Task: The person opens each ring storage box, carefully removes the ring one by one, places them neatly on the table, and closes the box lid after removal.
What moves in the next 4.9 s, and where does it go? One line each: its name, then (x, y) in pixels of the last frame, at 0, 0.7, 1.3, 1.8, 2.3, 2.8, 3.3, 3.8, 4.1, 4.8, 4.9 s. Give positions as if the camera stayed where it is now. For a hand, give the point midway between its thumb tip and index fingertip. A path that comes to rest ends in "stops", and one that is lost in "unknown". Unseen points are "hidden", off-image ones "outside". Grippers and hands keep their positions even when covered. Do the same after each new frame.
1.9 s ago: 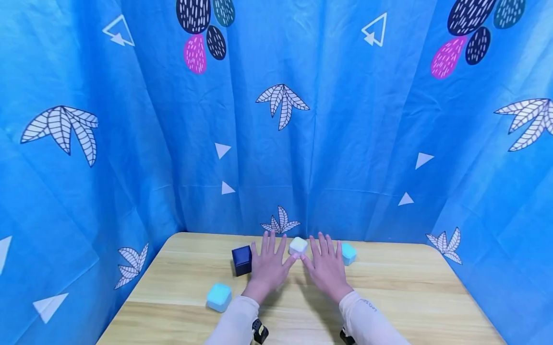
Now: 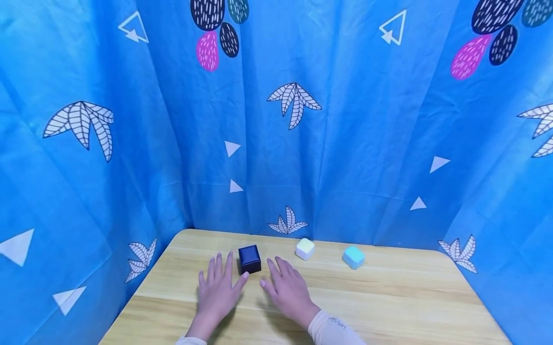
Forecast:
light blue ring box: (226, 294) (226, 294) (226, 294) (223, 295) (225, 296) (232, 299) (241, 299) stops
left hand: (235, 264) (217, 277) (215, 287) (216, 294) (220, 296) (228, 300) (236, 299) (239, 297) (236, 297) (229, 296) (229, 296)
right hand: (262, 271) (237, 284) (229, 292) (222, 298) (224, 300) (232, 303) (239, 305) (241, 307) (242, 306) (240, 312) (240, 311)

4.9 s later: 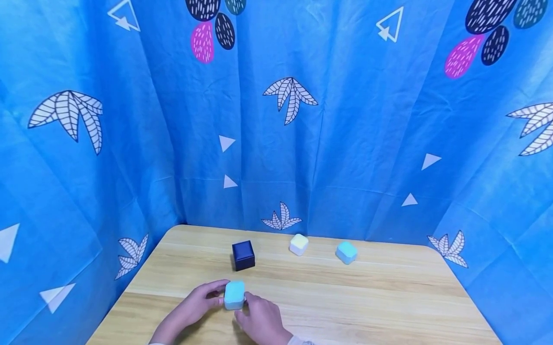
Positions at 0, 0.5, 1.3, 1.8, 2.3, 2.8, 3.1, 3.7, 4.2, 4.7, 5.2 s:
right hand: (235, 307) (234, 292) (226, 296) (221, 297) (221, 295) (222, 293) (223, 292) (224, 289) (225, 286) (227, 281) (228, 275)

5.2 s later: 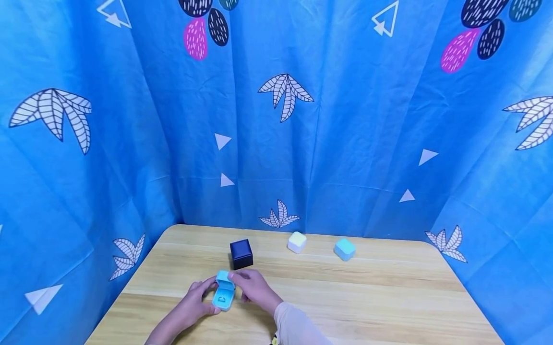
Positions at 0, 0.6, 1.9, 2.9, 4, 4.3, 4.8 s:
right hand: (226, 275) (228, 274) (215, 295) (216, 302) (217, 299) stops

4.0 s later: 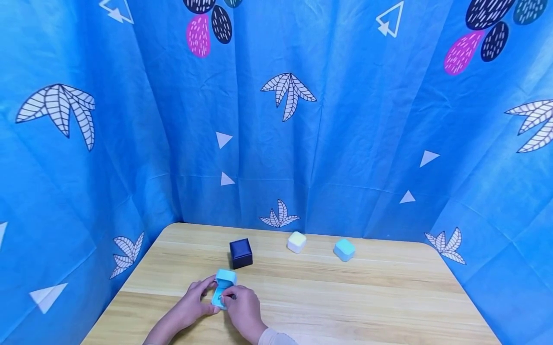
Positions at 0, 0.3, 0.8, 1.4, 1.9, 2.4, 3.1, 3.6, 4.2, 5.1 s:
small silver ring: (221, 298) (221, 298) (222, 297) (225, 300) (216, 315) (212, 329) stops
right hand: (217, 299) (217, 298) (218, 295) (220, 299) (213, 313) (206, 328) (205, 331) (206, 331) (205, 327) (227, 278)

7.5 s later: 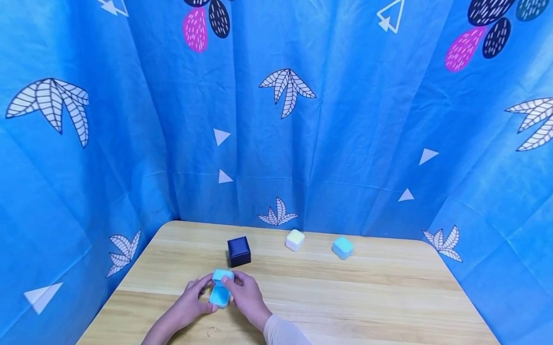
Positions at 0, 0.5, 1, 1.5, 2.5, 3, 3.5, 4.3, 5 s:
left hand: (212, 291) (212, 292) (213, 292) (214, 292) (214, 294) (211, 286) (216, 261) (223, 248) (229, 248)
right hand: (220, 277) (220, 280) (220, 283) (217, 290) (214, 293) (217, 287) (229, 262) (239, 245) (242, 246)

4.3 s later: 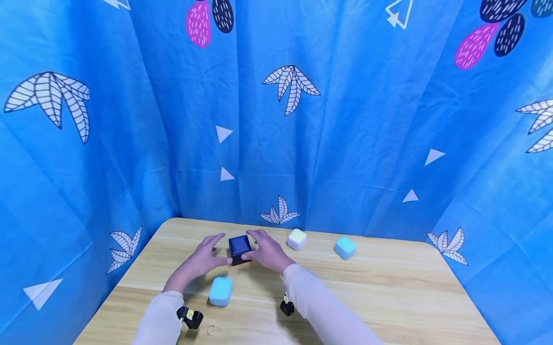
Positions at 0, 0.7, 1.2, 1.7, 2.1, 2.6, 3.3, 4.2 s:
dark navy ring box: (239, 249) (239, 250) (240, 250) (240, 251) (242, 253) (246, 256) (252, 261) (262, 270)
left hand: (224, 246) (230, 246) (230, 248) (231, 249) (233, 250) (237, 255) (244, 259) (253, 269)
right hand: (240, 243) (243, 244) (241, 245) (242, 247) (244, 249) (249, 252) (255, 258) (265, 268)

